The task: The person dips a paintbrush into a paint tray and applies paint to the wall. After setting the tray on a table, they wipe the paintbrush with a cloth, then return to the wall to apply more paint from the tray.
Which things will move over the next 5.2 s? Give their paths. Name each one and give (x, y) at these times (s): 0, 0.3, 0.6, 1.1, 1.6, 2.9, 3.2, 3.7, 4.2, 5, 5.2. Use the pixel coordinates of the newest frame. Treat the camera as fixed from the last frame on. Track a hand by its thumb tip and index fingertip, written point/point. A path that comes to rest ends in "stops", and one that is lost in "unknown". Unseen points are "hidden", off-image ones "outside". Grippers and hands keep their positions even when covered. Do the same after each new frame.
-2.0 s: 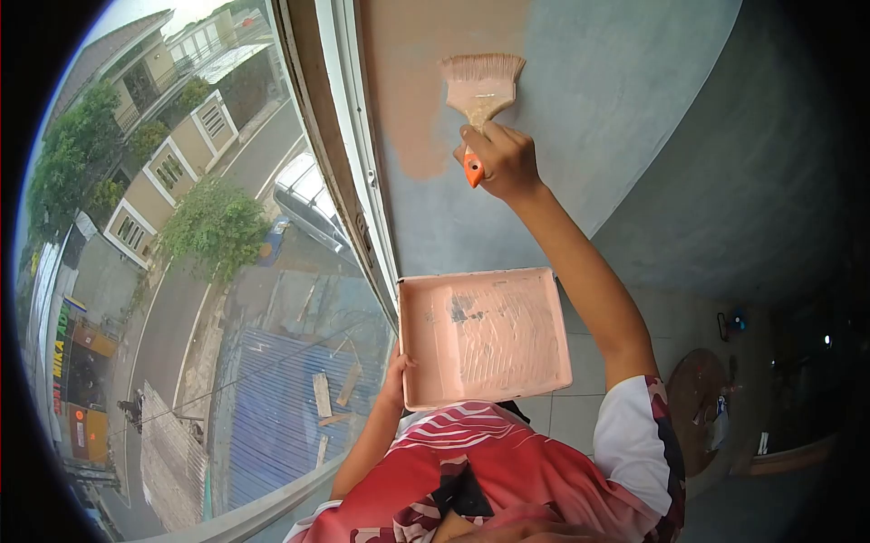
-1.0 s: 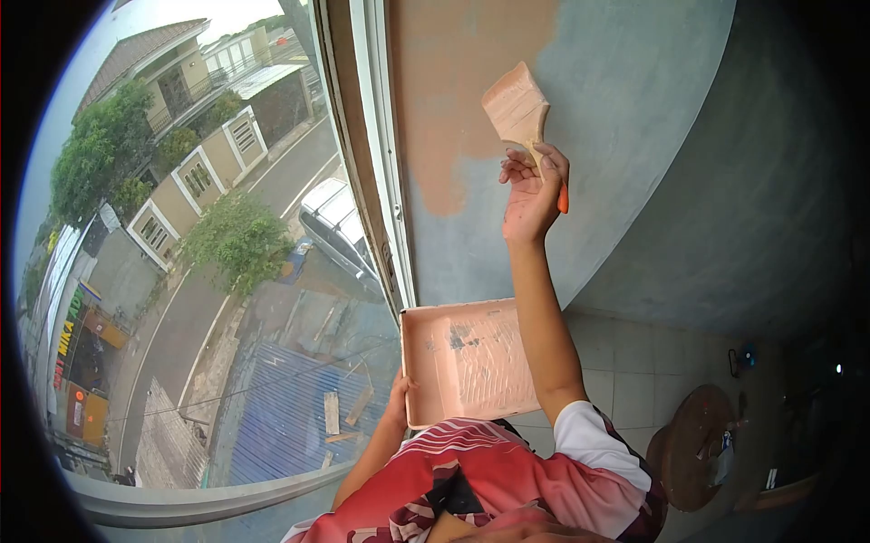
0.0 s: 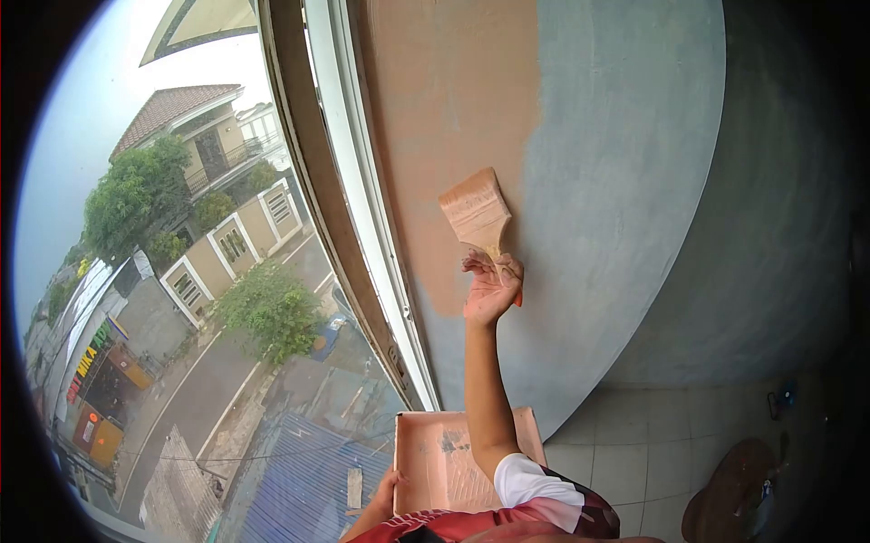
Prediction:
wide paintbrush with orange-tipped handle: (483, 227) (489, 257) (472, 325) (525, 263) (591, 47) (566, 1) outside (657, 27) (650, 121) outside hidden
peach paint tray: (464, 462) (468, 459) (480, 461) (491, 449) (478, 447) (480, 448) (479, 451) (480, 449) (484, 450) (459, 445) (440, 435)
left hand: (402, 481)/(411, 468) (399, 475)/(410, 469) (411, 475)/(420, 457) (424, 468)/(433, 463) (411, 467)/(417, 462) (417, 467)/(428, 457) (415, 469)/(426, 458) (416, 468)/(426, 458) (411, 462)/(426, 454) (401, 422)/(426, 427) (399, 419)/(429, 425)
right hand: (507, 269)/(500, 255) (504, 301)/(500, 286) (484, 362)/(480, 349) (558, 307)/(563, 293) (602, 117)/(603, 103) (595, 63)/(587, 50) (714, 30)/(710, 25) (741, 58)/(729, 57) (734, 163)/(718, 154) outside unknown

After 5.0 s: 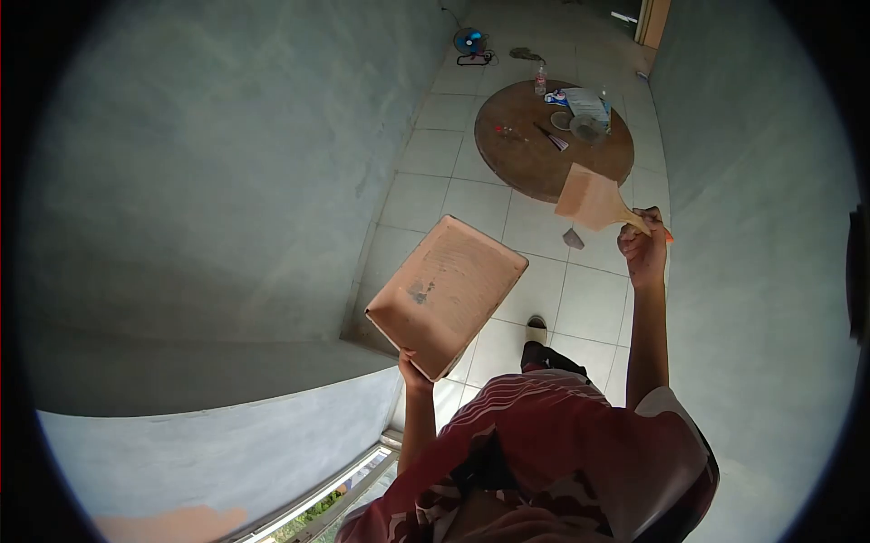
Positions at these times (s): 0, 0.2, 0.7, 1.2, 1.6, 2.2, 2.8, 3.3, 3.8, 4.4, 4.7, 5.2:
wide paintbrush with orange-tipped handle: (604, 205) (672, 308) (681, 518) (664, 483) (650, 534) (742, 480) (839, 277) (762, 35) (544, 18) outside outside outside
peach paint tray: (446, 296) (439, 305) (446, 309) (464, 269) (455, 288) (455, 288) (455, 288) hidden hidden hidden hidden hidden
left hand: (412, 352)/(417, 332) (412, 349)/(418, 326) (411, 335)/(408, 320) (402, 322)/(402, 314) (400, 342)/(396, 327) (474, 479)/(453, 463) (826, 301)/(819, 308) (770, 46)/(770, 59) (564, 29)/(561, 30) outside outside outside
right hand: (651, 222)/(640, 220) (711, 338)/(701, 329) outside outside outside (742, 516)/(741, 508) (828, 312)/(831, 310) (796, 78)/(788, 63) outside (636, 4)/(639, 14) outside outside

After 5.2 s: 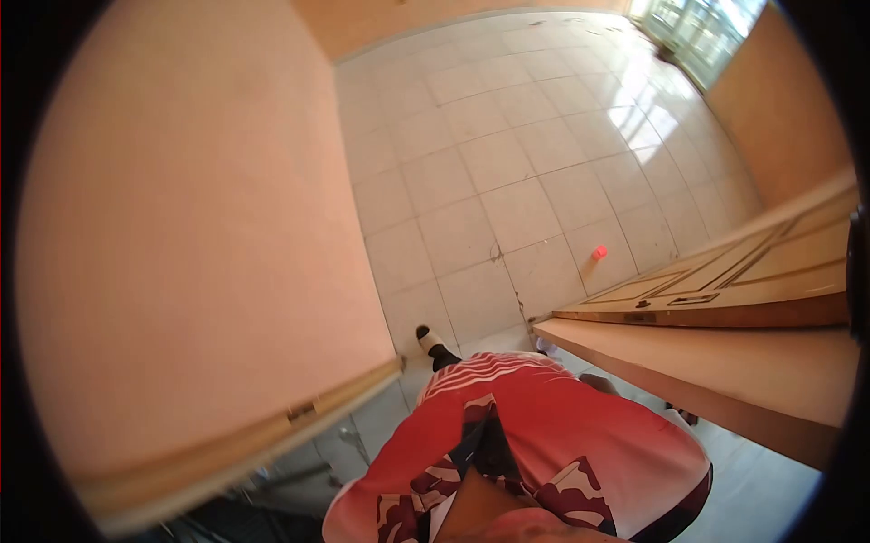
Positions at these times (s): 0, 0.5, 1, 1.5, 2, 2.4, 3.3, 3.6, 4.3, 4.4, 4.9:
wide paintbrush with orange-tipped handle: (380, 293) (338, 201) (413, 97) (446, 44) (500, 5) (501, 22) (503, 72) (492, 107) (477, 240) (454, 297) (516, 344)
left hand: (415, 411)/(417, 422) (342, 206)/(338, 215) (411, 100)/(410, 109) (444, 46)/(437, 51) (496, 9)/(494, 14) (480, 19)/(474, 19) (502, 64)/(504, 64) (492, 96)/(497, 98) (478, 233)/(481, 229) (456, 284)/(461, 285) (507, 337)/(515, 331)
right hand: (585, 373)/(588, 374) (483, 322)/(486, 324) (514, 154)/(515, 160) (464, 145)/(463, 151) (496, 90)/(496, 96) (553, 19)/(559, 24) (420, 68)/(419, 71) (380, 109)/(381, 110) (390, 193)/(390, 194) (388, 213)/(388, 213) (373, 395)/(374, 394)

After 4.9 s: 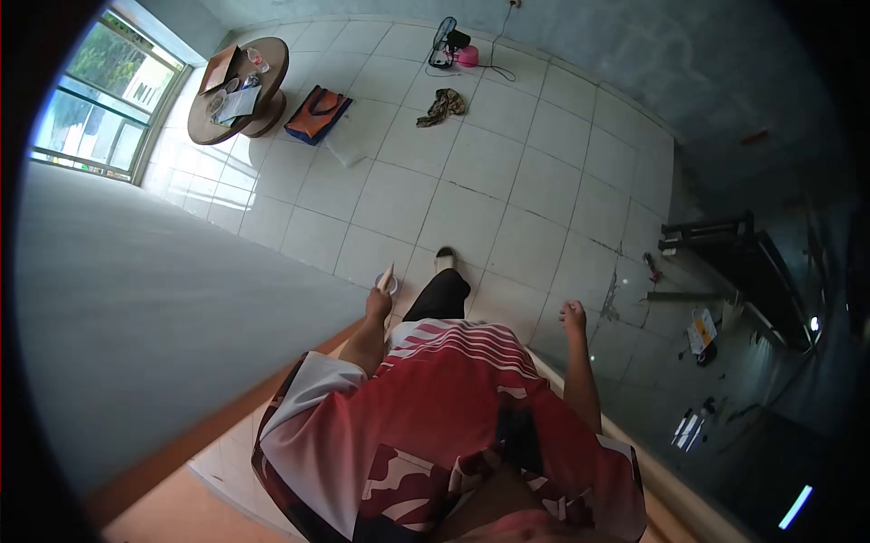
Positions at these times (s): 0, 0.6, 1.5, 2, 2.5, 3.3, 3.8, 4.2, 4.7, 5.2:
wide paintbrush with orange-tipped handle: (386, 278) (376, 143) (449, 144) (378, 68) outside outside outside outside outside outside
stained brown cloth: (442, 106) (442, 106) (440, 102) outside outside outside outside (509, 29) (549, 1) outside
left hand: (389, 291)/(381, 290) (374, 151)/(367, 160) (444, 139)/(456, 141) (385, 72)/(389, 78) (320, 3)/(318, 9) (363, 9)/(350, 3) (396, 3)/(392, 7) outside outside outside
right hand: (562, 304)/(562, 304) (529, 180)/(532, 183) (453, 99)/(453, 99) outside outside outside outside (510, 14)/(504, 19) (546, 1)/outside outside

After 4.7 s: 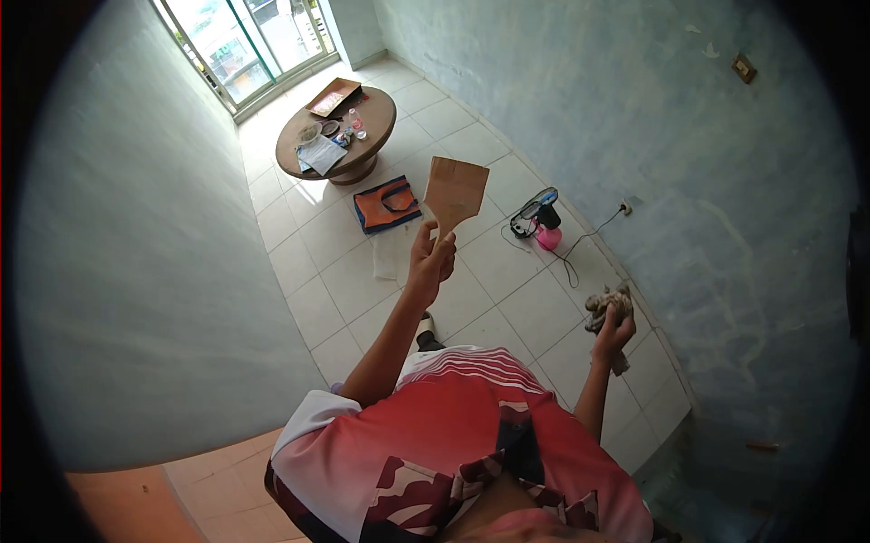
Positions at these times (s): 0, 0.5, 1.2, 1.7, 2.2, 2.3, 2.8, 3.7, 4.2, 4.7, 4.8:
wide paintbrush with orange-tipped handle: (453, 202) (500, 216) (508, 219) (506, 214) (467, 200) (458, 193) (448, 195) (503, 220) (491, 215) (486, 201) (486, 198)
stained brown cloth: (608, 314) (509, 260) (516, 266) (512, 258) (563, 226) (559, 239) (590, 247) (538, 244) (564, 255) (522, 227) (510, 215)
left hand: (450, 235)/(450, 227) (491, 250)/(491, 229) (497, 260)/(497, 232) (493, 257)/(492, 224) (468, 234)/(453, 212) (460, 227)/(442, 207) (457, 229)/(437, 223) (499, 254)/(485, 246) (488, 251)/(471, 234) (479, 241)/(461, 214) (477, 237)/(464, 209)
right hand: (610, 304)/(618, 296) (528, 219)/(537, 219) (522, 223)/(523, 223) (524, 213)/(523, 213) (596, 208)/(586, 190) (579, 222)/(574, 210) (595, 224)/(597, 217) (538, 229)/(539, 215) (620, 222)/(600, 205) (519, 210)/(524, 206) (501, 202)/(508, 200)

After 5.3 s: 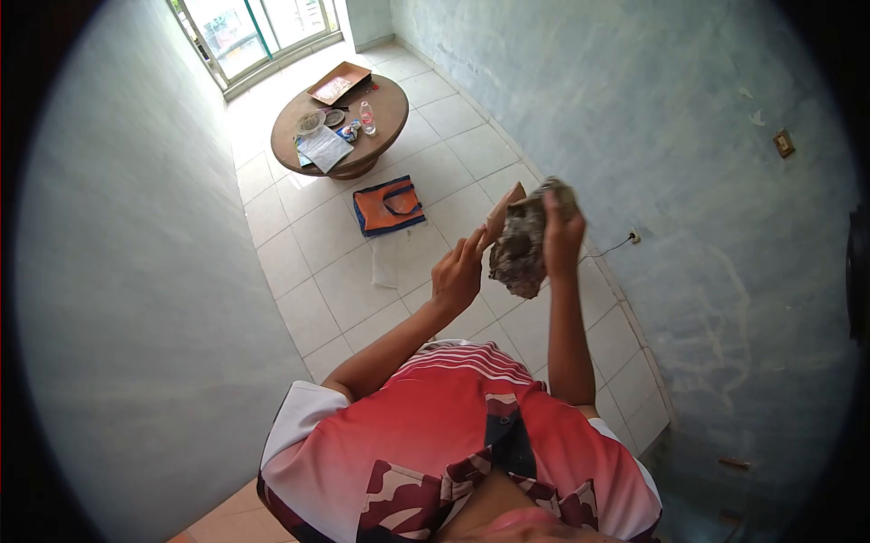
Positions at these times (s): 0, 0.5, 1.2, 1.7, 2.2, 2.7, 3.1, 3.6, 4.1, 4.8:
wide paintbrush with orange-tipped handle: (498, 220) (423, 174) (470, 155) (480, 145) (496, 129) (444, 81) (446, 68) (435, 45) (432, 49) (426, 38)
stained brown cloth: (525, 240) (542, 233) (489, 167) (537, 207) (502, 129) (517, 147) (521, 162) hidden hidden hidden
left hand: (479, 256)/(482, 232) (419, 209)/(410, 202) (473, 190)/(462, 182) (486, 170)/(475, 167) (495, 152)/(487, 148) (444, 92)/(444, 97) (444, 74)/(452, 81) (436, 49)/(442, 51) (396, 70)/(393, 79) (362, 100)/(370, 107)
right hand: (553, 195)/(547, 197) (552, 200)/(550, 196) (473, 168)/(480, 163) (526, 186)/(530, 191) (500, 131)/(501, 127) (514, 139)/(519, 142) (521, 150)/(527, 161) (439, 50)/(435, 59) (436, 48)/(437, 52) (432, 35)/(436, 38)

